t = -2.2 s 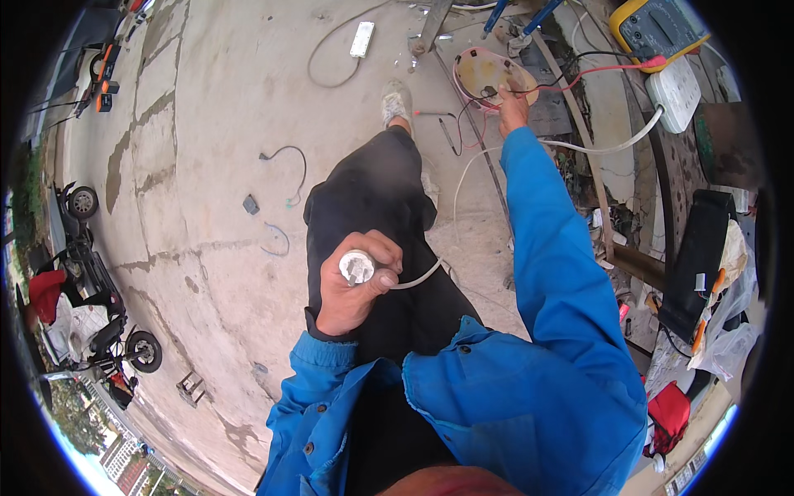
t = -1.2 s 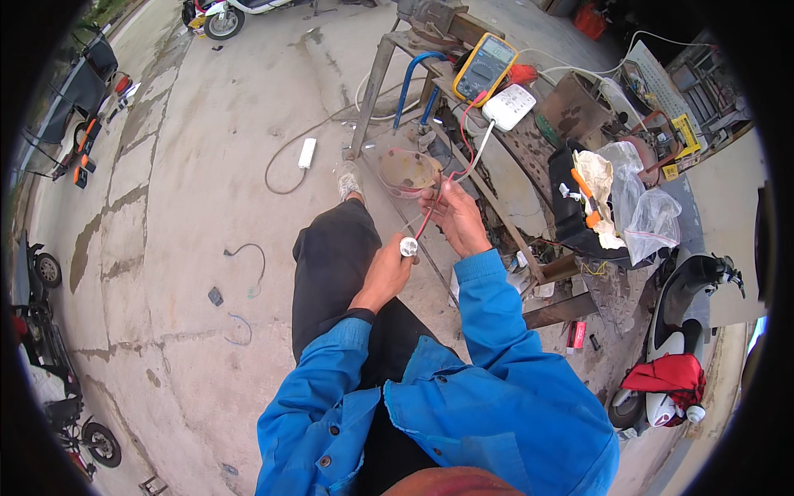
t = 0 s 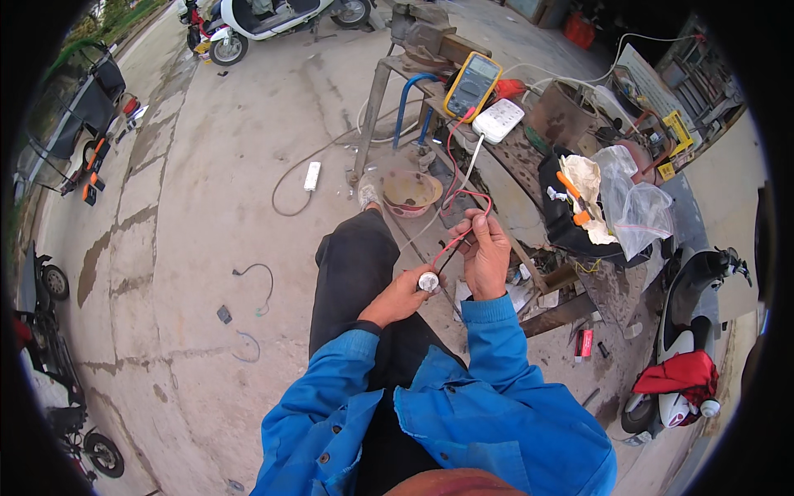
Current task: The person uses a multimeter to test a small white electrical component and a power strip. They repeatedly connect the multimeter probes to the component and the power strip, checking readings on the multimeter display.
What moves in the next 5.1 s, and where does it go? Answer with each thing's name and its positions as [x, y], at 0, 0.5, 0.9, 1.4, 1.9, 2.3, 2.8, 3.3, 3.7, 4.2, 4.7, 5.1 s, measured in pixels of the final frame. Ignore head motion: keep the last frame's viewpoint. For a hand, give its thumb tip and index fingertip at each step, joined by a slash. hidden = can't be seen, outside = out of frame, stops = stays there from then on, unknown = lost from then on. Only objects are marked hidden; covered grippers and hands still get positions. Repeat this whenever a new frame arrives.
round white electrical plug: [428, 281] [407, 255] [400, 248] [397, 246] [403, 246] [404, 242] [396, 243] [395, 247] [397, 248] [388, 246] [371, 249] [373, 248]
red and grey multimeter probe: [444, 252] [417, 235] [422, 226] [429, 229] [474, 235] [479, 241] [460, 240] [467, 253] [459, 251] [447, 248] [435, 246] [438, 247]
black and grey multimeter probe: [448, 258] hidden hidden hidden [500, 237] [489, 246] [471, 254] [470, 270] [468, 269] [460, 261] [450, 259] [454, 258]
left hand: [437, 290]/[440, 280] [423, 261]/[422, 264] [418, 255]/[419, 258] [414, 251]/[416, 249] [419, 255]/[416, 241] [420, 257]/[416, 238] [412, 252]/[405, 229] [413, 253]/[407, 241] [414, 256]/[410, 239] [401, 249]/[402, 239] [380, 248]/[382, 236] [382, 248]/[385, 235]
right hand: [481, 215]/[468, 213] [428, 279]/[428, 260] [433, 274]/[430, 264] [441, 258]/[443, 248] [490, 227]/[479, 226] [490, 231]/[477, 228] [480, 238]/[465, 230] [476, 246]/[463, 242] [472, 243]/[460, 239] [463, 240]/[452, 235] [452, 239]/[440, 235] [456, 240]/[443, 235]

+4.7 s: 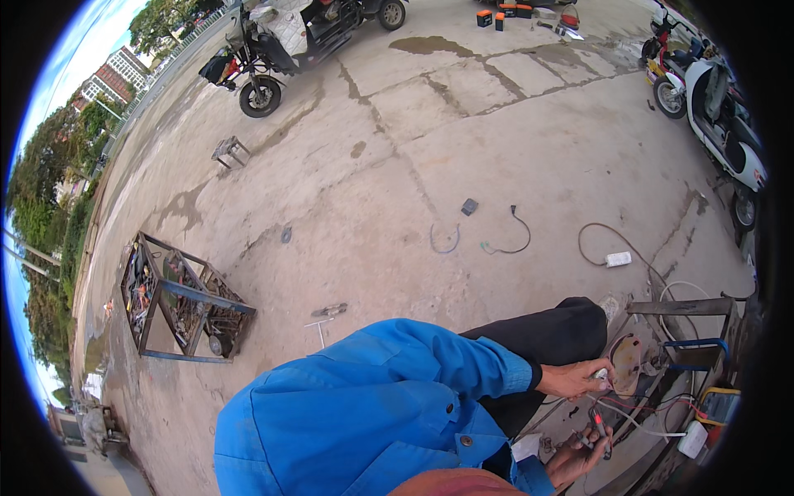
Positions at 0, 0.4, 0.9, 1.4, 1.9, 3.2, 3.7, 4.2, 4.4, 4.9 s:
round white electrical plug: [602, 374] [602, 376] [600, 377] [603, 376] [602, 381] [600, 389] [599, 388] [599, 395] stops
red and grey multimeter probe: [600, 427] [599, 429] [598, 432] [599, 417] [595, 413] [586, 410] [586, 411] [584, 417] stops
black and grey multimeter probe: [589, 443] [590, 445] [583, 446] [581, 433] [579, 429] [565, 424] [568, 425] stops
left hand: [606, 385]/[613, 380] [605, 386]/[613, 382] [599, 390]/[613, 379] [601, 385]/[616, 376] [601, 391]/[613, 382] [595, 403]/[609, 394] [597, 402]/[610, 391] [594, 405]/[604, 398] stops
right hand: [608, 441]/[609, 427] [607, 444]/[609, 430] [603, 448]/[605, 433] [603, 432]/[604, 419] [598, 428]/[599, 415] [587, 421]/[586, 406] [588, 423]/[585, 406] [590, 423]/[585, 415] [590, 424]/[583, 420] [588, 423]/[584, 414]

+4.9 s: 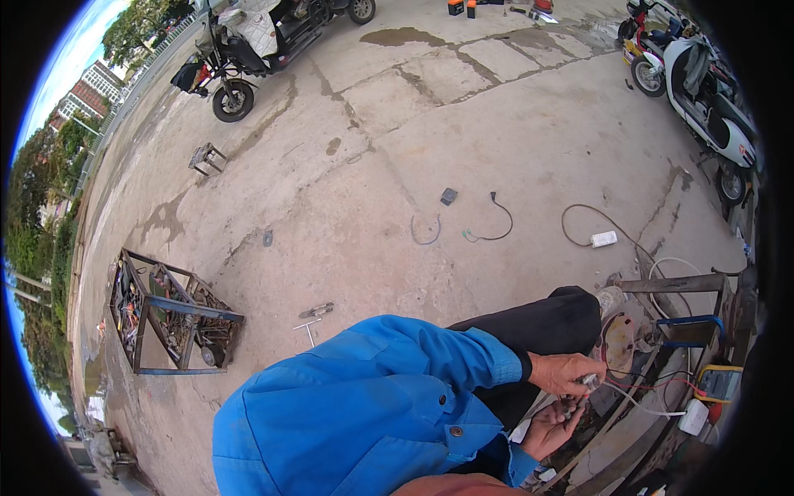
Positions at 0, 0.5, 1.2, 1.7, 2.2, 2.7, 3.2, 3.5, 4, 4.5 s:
black and grey multimeter probe: [567, 414] [574, 442] [601, 443] [652, 408] hidden hidden hidden hidden hidden hidden
right hand: [585, 408]/[580, 399] [594, 445]/[583, 438] [606, 449]/[610, 432] [653, 434]/[664, 394] unknown

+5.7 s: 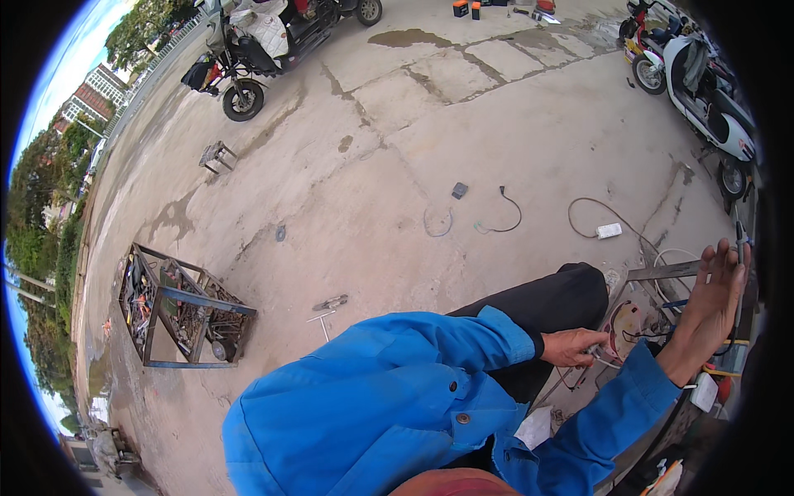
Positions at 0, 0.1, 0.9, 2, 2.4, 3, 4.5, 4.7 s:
black and grey multimeter probe: [742, 246] [737, 247] hidden [719, 381] [704, 367] [644, 355] [600, 388] [597, 391]
right hand: [741, 273]/[740, 244] [738, 273]/[736, 246] [756, 305]/[758, 277] [721, 364]/[719, 350] [710, 360]/[700, 354] [632, 351]/[643, 338] [602, 375]/[609, 368] [596, 378]/[602, 371]

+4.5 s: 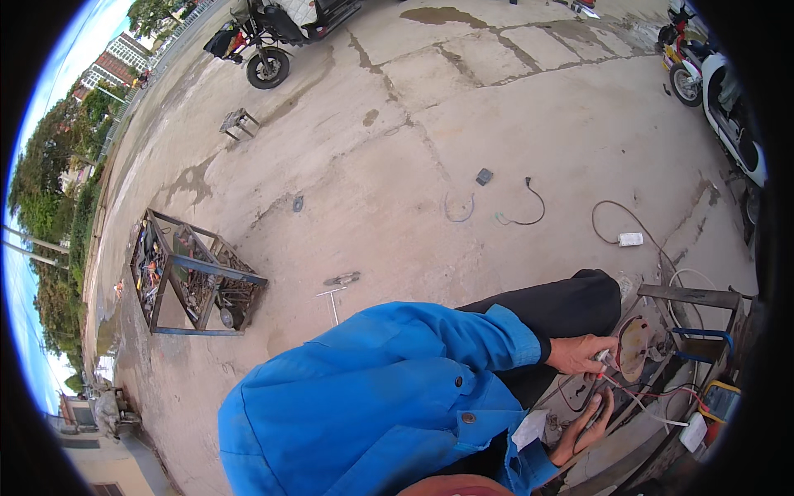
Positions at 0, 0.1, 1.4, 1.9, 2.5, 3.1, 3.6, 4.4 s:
black and grey multimeter probe: [598, 409] [595, 411] [634, 451] [687, 466] [688, 465] [694, 454] hidden [696, 454]
right hand: [603, 396]/[610, 389] [596, 397]/[603, 391] [643, 439]/[652, 428] [696, 450]/[695, 451] [695, 447]/[690, 451] [697, 437]/[693, 446] [697, 453]/[688, 457] [699, 441]/[690, 450]

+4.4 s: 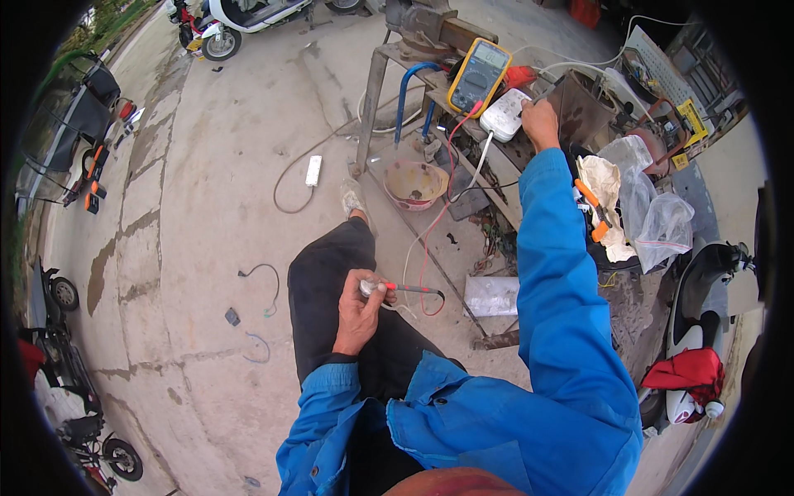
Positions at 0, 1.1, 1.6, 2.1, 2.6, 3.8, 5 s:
black and grey multimeter probe: [541, 98] [539, 96] [536, 88] [432, 274] [429, 297] [551, 130] [522, 100]
right hand: [524, 98]/[533, 107] [521, 97]/[529, 107] [527, 91]/[537, 96] [405, 268]/[405, 254] [405, 290]/[400, 281] [533, 119]/[534, 117] [514, 109]/[521, 101]

